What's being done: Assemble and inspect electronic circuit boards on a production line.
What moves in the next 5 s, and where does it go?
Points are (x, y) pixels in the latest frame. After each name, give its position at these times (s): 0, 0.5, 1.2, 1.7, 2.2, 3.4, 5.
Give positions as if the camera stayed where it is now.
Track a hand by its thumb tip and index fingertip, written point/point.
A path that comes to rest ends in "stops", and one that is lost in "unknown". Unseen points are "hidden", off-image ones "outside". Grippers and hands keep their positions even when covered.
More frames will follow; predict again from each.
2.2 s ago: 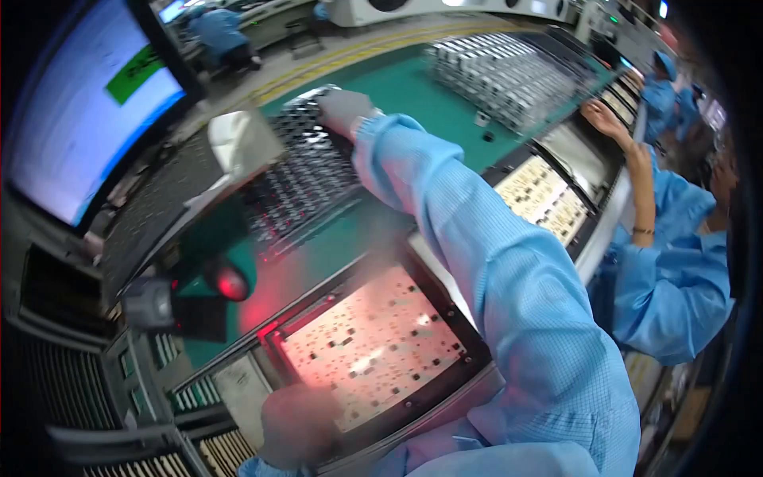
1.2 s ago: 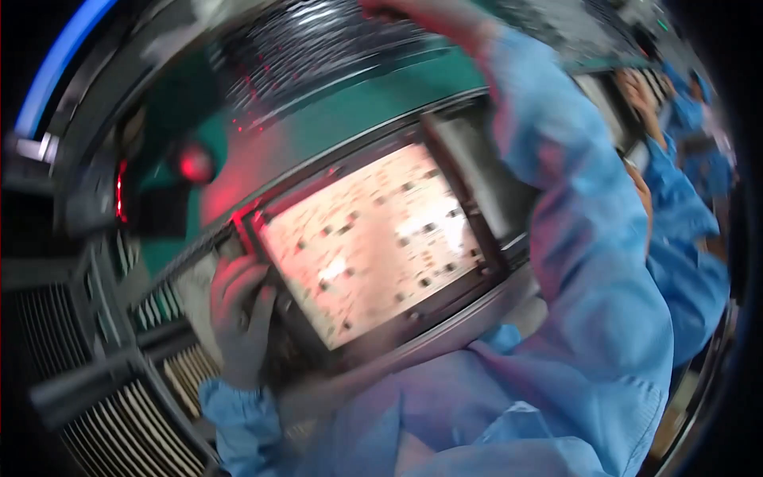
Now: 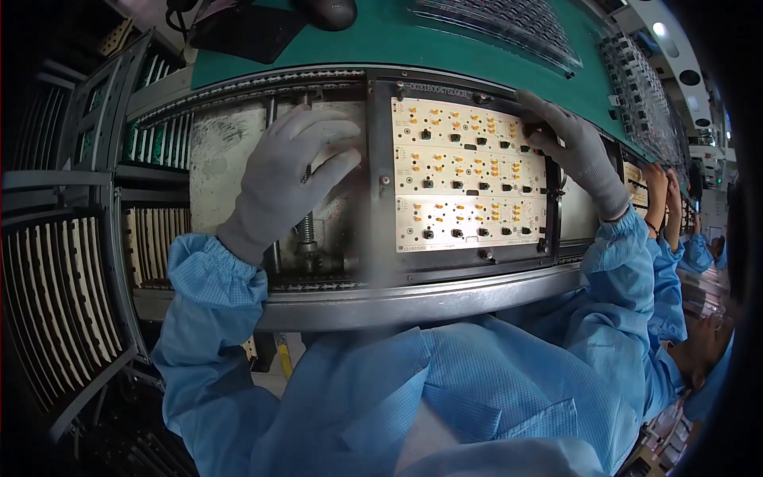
black board carrier fixture: hidden (89, 455) (110, 476) hidden (197, 280) (311, 181) (340, 183)
small round black component: (533, 129) hidden hidden hidden (628, 174) stops
right hand: (541, 140)/(523, 93) (547, 111)/(543, 80) (398, 181)/(421, 158) (228, 449)/(171, 418) (333, 361)/(278, 283) (460, 131)/(452, 90) (420, 270)/(443, 187)

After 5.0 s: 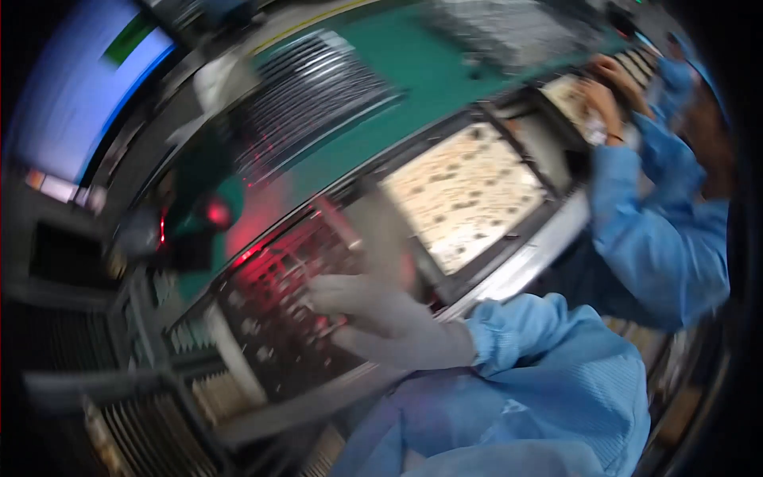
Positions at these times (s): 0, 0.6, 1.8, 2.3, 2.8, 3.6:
black board carrier fixture: (304, 304) (369, 259) stops
cream circuit board panel: hidden (296, 230) (352, 271) (348, 270) (391, 247) (391, 247)
right hand: (337, 342)/(314, 291) (350, 255)/(333, 265) (419, 279)/(391, 294) (439, 274)/(422, 251) (416, 179)/(397, 158) (412, 212)/(450, 204)

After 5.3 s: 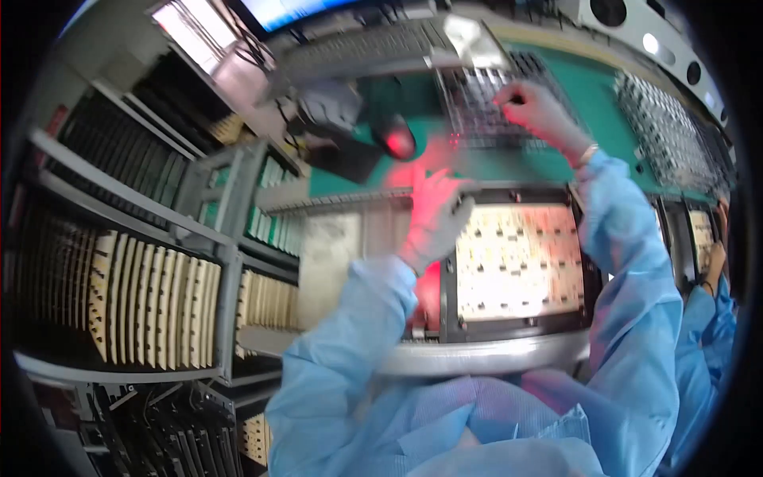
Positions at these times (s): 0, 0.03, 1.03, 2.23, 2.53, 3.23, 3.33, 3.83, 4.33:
black board carrier fixture: hidden hidden hidden hidden hidden outside outside (113, 471) (230, 416)
small round black component: (517, 99) (532, 108) (573, 208) (574, 200) (578, 206) hidden hidden hidden (609, 206)
left hand: (468, 205)/(474, 191) (467, 202)/(473, 190) (466, 206)/(470, 190) (462, 212)/(462, 193) (460, 209)/(462, 189) (125, 436)/(102, 436) unknown
right hand: (506, 109)/(499, 104) (519, 121)/(511, 114) (575, 215)/(554, 186) (571, 214)/(550, 181) (572, 209)/(551, 184) (399, 374)/(374, 360) (385, 391)/(360, 381) (379, 404)/(354, 392) (354, 367)/(317, 322)

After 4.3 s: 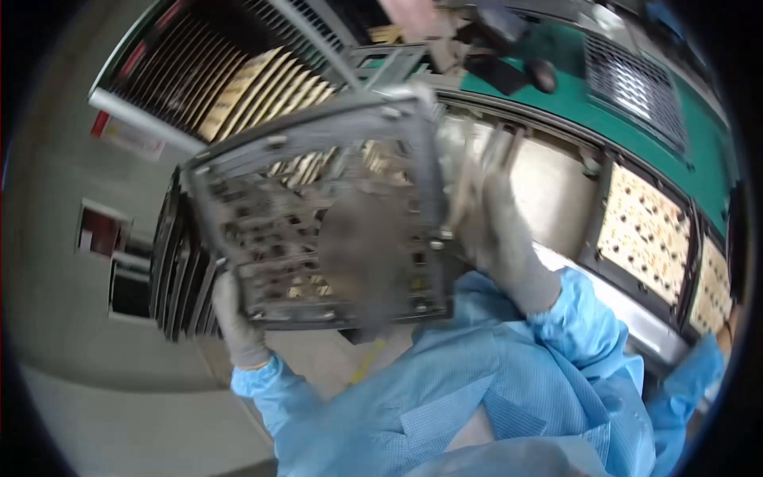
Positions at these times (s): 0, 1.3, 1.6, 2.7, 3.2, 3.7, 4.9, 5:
black board carrier fixture: (320, 215) (521, 169) (516, 137) (516, 137) (542, 162) (608, 192) (583, 194) (583, 194)
left hand: (229, 281)/(239, 261) (493, 182)/(452, 117) (534, 192)/(521, 127) (532, 174)/(533, 146) (261, 106)/(244, 101) (250, 76)/(244, 75) (471, 119)/(468, 101) (494, 140)/(494, 115)
right hand: (468, 191)/(443, 166) (582, 170)/(606, 149) (515, 230)/(509, 199) (522, 223)/(521, 205) (596, 215)/(572, 226) (580, 225)/(558, 218) (621, 174)/(602, 152) (616, 170)/(595, 152)

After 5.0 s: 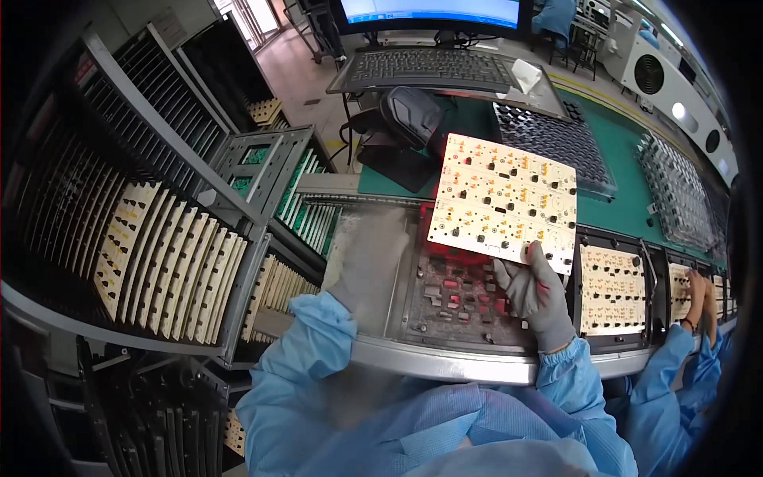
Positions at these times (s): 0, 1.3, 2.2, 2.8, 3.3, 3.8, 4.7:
cream circuit board panel: (507, 200) (493, 278) (516, 283) stops
small round black component: hidden hidden hidden hidden hidden (562, 184) (565, 245)
left hand: (400, 238)/(396, 209) (454, 315)/(474, 279) (466, 240)/(460, 233) (459, 221)/(458, 212) (470, 230)/(468, 209) (473, 226)/(472, 205) (467, 225)/(467, 200)
right hand: (540, 244)/(514, 228) (558, 338)/(539, 323) (552, 310)/(580, 320) (542, 186)/(544, 173) (488, 121)/(488, 111) (575, 170)/(565, 171) (575, 254)/(565, 228)

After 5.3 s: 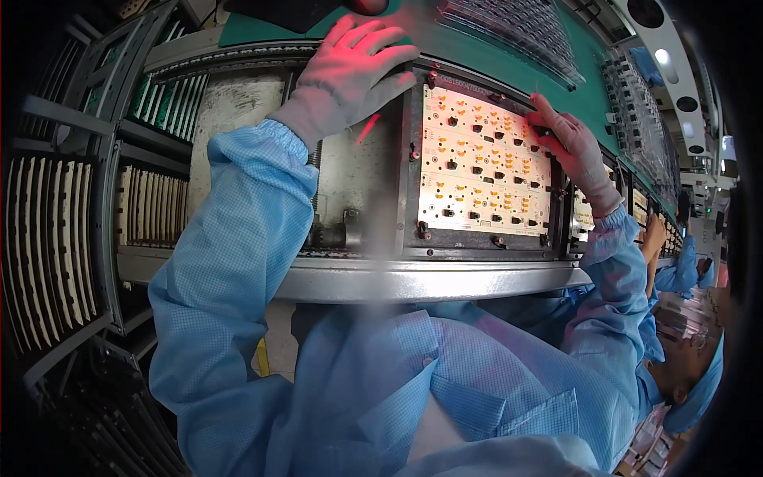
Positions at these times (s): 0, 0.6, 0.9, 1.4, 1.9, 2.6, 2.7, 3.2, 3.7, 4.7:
clear plastic tray of round black components: (510, 30) (510, 30) (510, 30) (510, 30) outside (431, 14) (427, 17) (459, 58) (479, 29) (500, 1)
left hand: (408, 81)/(410, 49) (400, 78)/(406, 45) (398, 82)/(405, 49) (380, 84)/(387, 52) (364, 85)/(377, 53) (400, 21)/(418, 34) (384, 27)/(404, 42) (351, 3)/(377, 19) outside/(371, 0) (361, 30)/(377, 30)
right hand: (548, 140)/(534, 96) (547, 142)/(532, 96) (549, 145)/(528, 106) (555, 70)/(552, 37) (506, 52)/(513, 44) (452, 21)/(450, 20) (525, 20)/(524, 14) (537, 91)/(523, 113) (545, 86)/(532, 96) (485, 18)/(449, 45)

